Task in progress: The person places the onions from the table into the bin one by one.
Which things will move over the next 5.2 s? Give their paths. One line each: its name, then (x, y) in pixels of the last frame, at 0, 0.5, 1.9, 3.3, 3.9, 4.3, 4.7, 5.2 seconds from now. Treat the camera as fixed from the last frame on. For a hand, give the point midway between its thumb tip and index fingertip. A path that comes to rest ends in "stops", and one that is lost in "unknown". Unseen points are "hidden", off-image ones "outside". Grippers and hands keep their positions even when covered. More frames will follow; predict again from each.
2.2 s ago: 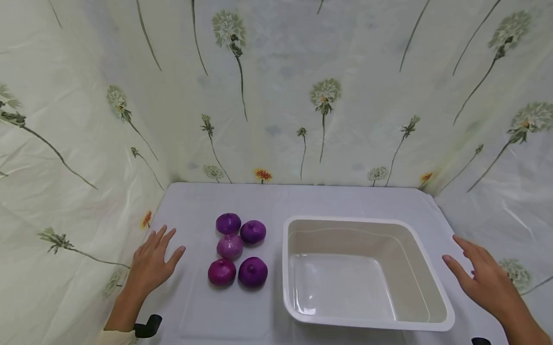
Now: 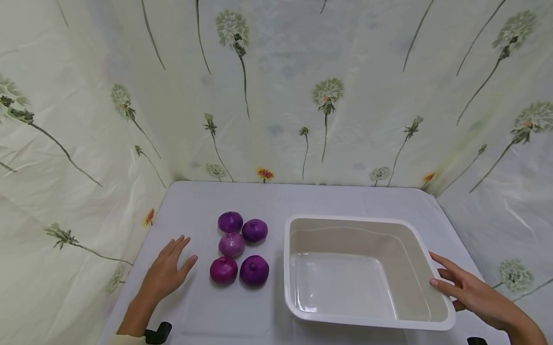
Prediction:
magenta onion: (224, 270) (224, 270) (224, 270) (224, 270) (223, 271) (220, 270) (219, 263) (229, 250)
left hand: (207, 244) (216, 250) (236, 261) (241, 265) (240, 267) (237, 266) (236, 259) (245, 247)

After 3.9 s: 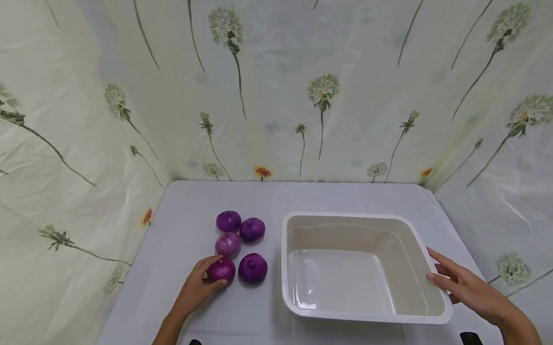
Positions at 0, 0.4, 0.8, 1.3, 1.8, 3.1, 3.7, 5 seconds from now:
magenta onion: (221, 270) (218, 269) (217, 262) (226, 249) (242, 238) (333, 225) (385, 252) (401, 302)
left hand: (238, 266) (235, 265) (234, 258) (242, 245) (256, 235) (345, 224) (396, 249) (409, 299)

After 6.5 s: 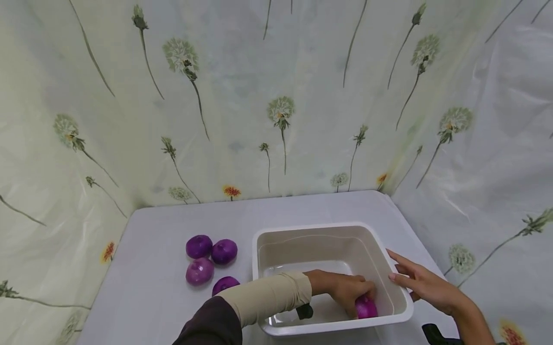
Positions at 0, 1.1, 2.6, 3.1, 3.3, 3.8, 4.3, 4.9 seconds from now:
left hand: (370, 305) (369, 307) (373, 288) (344, 245) (318, 236) (263, 234) (212, 252) (213, 261)

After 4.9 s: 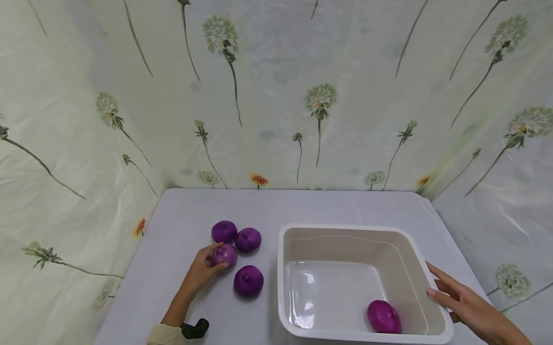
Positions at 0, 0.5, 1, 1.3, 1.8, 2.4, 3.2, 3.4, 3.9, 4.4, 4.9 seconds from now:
light purple onion: (224, 256) (224, 256) (219, 257) (219, 253) (225, 242) (247, 232) (300, 229) (313, 226) (345, 236) (369, 249) (378, 263)
left hand: (238, 250) (238, 250) (234, 250) (235, 247) (240, 237) (260, 227) (312, 226) (325, 224) (356, 232) (381, 247) (390, 259)

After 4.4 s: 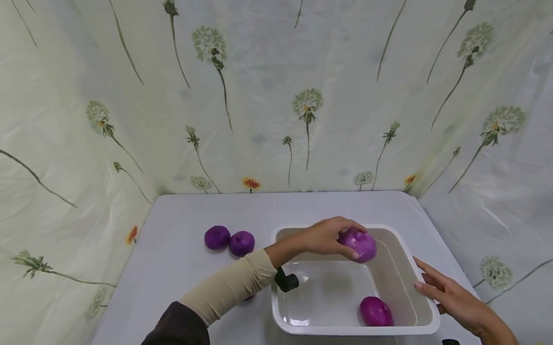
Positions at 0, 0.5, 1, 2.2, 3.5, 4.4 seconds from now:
light purple onion: (358, 245) (366, 259) (369, 265) (368, 279) stops
left hand: (369, 242) (378, 254) (381, 262) (377, 276) stops

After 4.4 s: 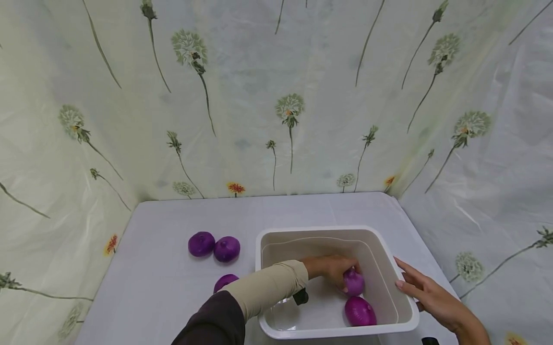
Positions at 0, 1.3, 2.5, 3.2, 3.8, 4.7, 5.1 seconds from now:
dark purple onion: (226, 284) (226, 284) (226, 284) (223, 285) (221, 282) (213, 252) (233, 236)
left hand: (359, 278) (347, 237) (250, 244) (240, 280) (236, 276) (228, 246) (248, 232)

